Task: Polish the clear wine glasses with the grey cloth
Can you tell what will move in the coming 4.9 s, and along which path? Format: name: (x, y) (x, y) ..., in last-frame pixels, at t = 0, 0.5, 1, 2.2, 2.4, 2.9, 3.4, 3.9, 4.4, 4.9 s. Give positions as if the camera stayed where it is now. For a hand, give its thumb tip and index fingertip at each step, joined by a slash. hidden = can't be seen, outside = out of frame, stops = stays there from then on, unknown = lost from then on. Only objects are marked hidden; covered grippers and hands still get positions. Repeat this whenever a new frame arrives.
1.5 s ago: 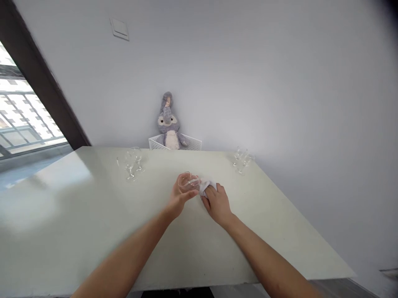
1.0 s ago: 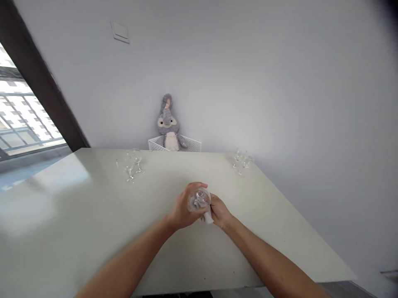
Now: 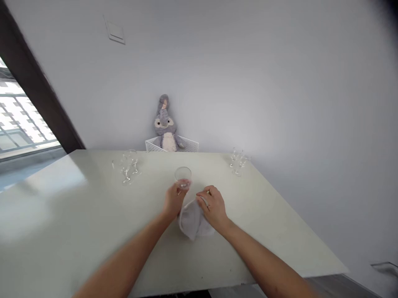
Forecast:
grey cloth: (194, 220) (198, 234) (197, 233) (187, 208) (184, 208) (204, 194) (198, 201) (196, 201) (198, 201) (193, 207)
clear wine glass: (183, 181) (207, 184) (246, 168) stops
clear wine glass: (123, 171) (123, 171) (123, 171) (121, 173) (121, 171) (172, 175) (184, 182) (185, 188) (187, 193) (188, 193)
left hand: (188, 187)/(188, 182) (203, 203)/(203, 190) (201, 201)/(203, 198) (115, 178)/(123, 174) (111, 176)/(123, 172) (168, 174)/(167, 173) (185, 183)/(183, 178) (195, 193)/(192, 182) (193, 190)/(196, 188) (193, 190)/(197, 187)
right hand: (198, 198)/(195, 197) (204, 192)/(203, 195) (241, 179)/(242, 180) (181, 224)/(181, 220) (183, 218)/(184, 221) (215, 186)/(211, 185) (200, 197)/(196, 184) (196, 200)/(191, 191) (194, 206)/(191, 202) (195, 207)/(192, 203)

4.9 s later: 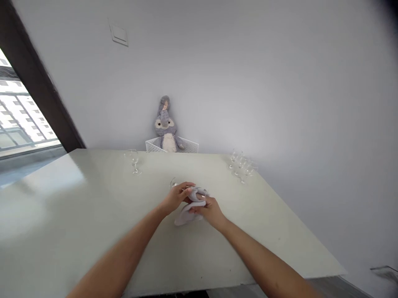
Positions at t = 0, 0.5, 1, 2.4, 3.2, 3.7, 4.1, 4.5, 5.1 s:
grey cloth: (192, 206) (194, 205) (192, 208) (199, 207) (193, 205) (194, 202) (201, 193) (214, 177) (210, 195)
clear wine glass: (188, 191) (189, 189) (189, 189) (191, 189) (191, 190) (192, 190) (195, 192) (184, 176) (205, 201)
left hand: (192, 189)/(197, 186) (194, 192)/(196, 184) (194, 193)/(197, 185) (197, 195)/(199, 183) (193, 188)/(196, 185) (188, 193)/(189, 189) (189, 196)/(190, 193) (179, 185)/(178, 188) (195, 203)/(195, 200)
right hand: (194, 206)/(191, 202) (199, 198)/(194, 199) (198, 199)/(195, 200) (206, 190)/(201, 193) (196, 200)/(193, 201) (201, 195)/(196, 198) (207, 197)/(198, 194) (219, 189)/(208, 179) (207, 186)/(208, 196)

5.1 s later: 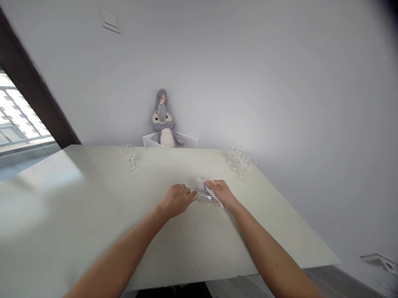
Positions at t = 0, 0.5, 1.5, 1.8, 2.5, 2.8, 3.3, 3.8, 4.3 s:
grey cloth: (208, 190) (202, 189) (197, 204) (198, 205) (191, 204) (201, 198) (196, 201) (187, 209) (199, 213)
clear wine glass: (203, 197) (196, 178) (186, 182) (187, 182) (175, 183) (175, 177) (176, 179) (169, 177) (209, 184)
left hand: (194, 199)/(193, 196) (192, 190)/(191, 184) (193, 186)/(188, 177) (193, 185)/(187, 176) (183, 180)/(181, 179) (178, 176)/(183, 174) (191, 185)/(179, 171) (181, 179)/(163, 168) (206, 204)/(198, 181)
right hand: (206, 182)/(206, 191) (207, 180)/(201, 180) (192, 203)/(193, 202) (195, 204)/(194, 201) (193, 209)/(188, 210) (195, 204)/(194, 198) (195, 190)/(190, 194) (200, 193)/(192, 198) (206, 184)/(204, 183)

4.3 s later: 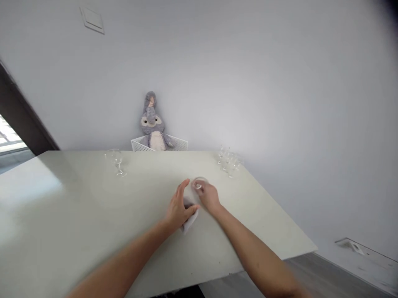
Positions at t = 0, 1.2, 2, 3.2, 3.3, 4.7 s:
grey cloth: (190, 215) (185, 212) (181, 192) (174, 197) (170, 200) (169, 200)
clear wine glass: (199, 185) (231, 175) stops
clear wine glass: (116, 162) (116, 162) (117, 160) (160, 183) stops
left hand: (197, 206)/(189, 183) (172, 183)/(171, 180) (108, 160)/(118, 160) (164, 182)/(162, 177) (163, 181)/(163, 177) (168, 186)/(173, 176)
right hand: (197, 186)/(195, 185) (220, 187)/(223, 197) (185, 179)/(185, 181) (175, 189)/(170, 186) (176, 190)/(168, 184) (172, 194)/(168, 191)

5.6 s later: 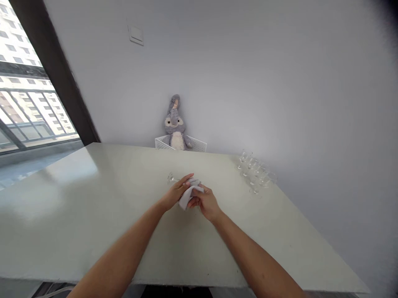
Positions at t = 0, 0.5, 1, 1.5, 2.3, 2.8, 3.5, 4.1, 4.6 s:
grey cloth: (189, 194) (190, 193) (189, 195) (192, 193) (217, 171) (199, 183) (196, 186) (196, 190) (189, 206)
clear wine glass: (185, 182) (185, 181) (185, 182) (191, 183) (183, 169) (196, 184) (199, 174) (188, 179) (183, 182)
left hand: (190, 182)/(193, 176) (191, 183)/(194, 176) (192, 186)/(194, 176) (188, 182)/(189, 173) (174, 178)/(176, 178) (188, 190)/(188, 191) (189, 188)/(193, 177) (194, 184)/(187, 174) (187, 180)/(188, 179)
right hand: (193, 189)/(190, 191) (195, 187)/(192, 189) (195, 186)/(192, 188) (194, 197)/(190, 193) (218, 175)/(216, 168) (199, 186)/(193, 184) (198, 184)/(194, 180) (195, 190)/(194, 189) (188, 195)/(185, 198)

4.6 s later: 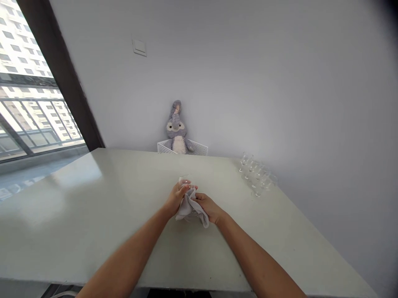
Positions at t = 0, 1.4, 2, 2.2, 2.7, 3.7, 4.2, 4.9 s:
grey cloth: (192, 209) (198, 205) (207, 199) (206, 197) (203, 200) (199, 203) (200, 203) (202, 205)
clear wine glass: (185, 185) (187, 186) (193, 188) (183, 182) (181, 183) (184, 183) (184, 183) (193, 189)
left hand: (189, 183)/(190, 182) (197, 194)/(186, 182) (202, 196)/(192, 182) (189, 184)/(184, 179) (180, 179)/(185, 183) (187, 183)/(183, 179) (188, 183)/(183, 179) (202, 197)/(193, 182)
right hand: (190, 198)/(187, 201) (198, 188)/(195, 190) (206, 184)/(205, 191) (212, 180)/(212, 188) (205, 183)/(201, 185) (204, 184)/(197, 185) stops

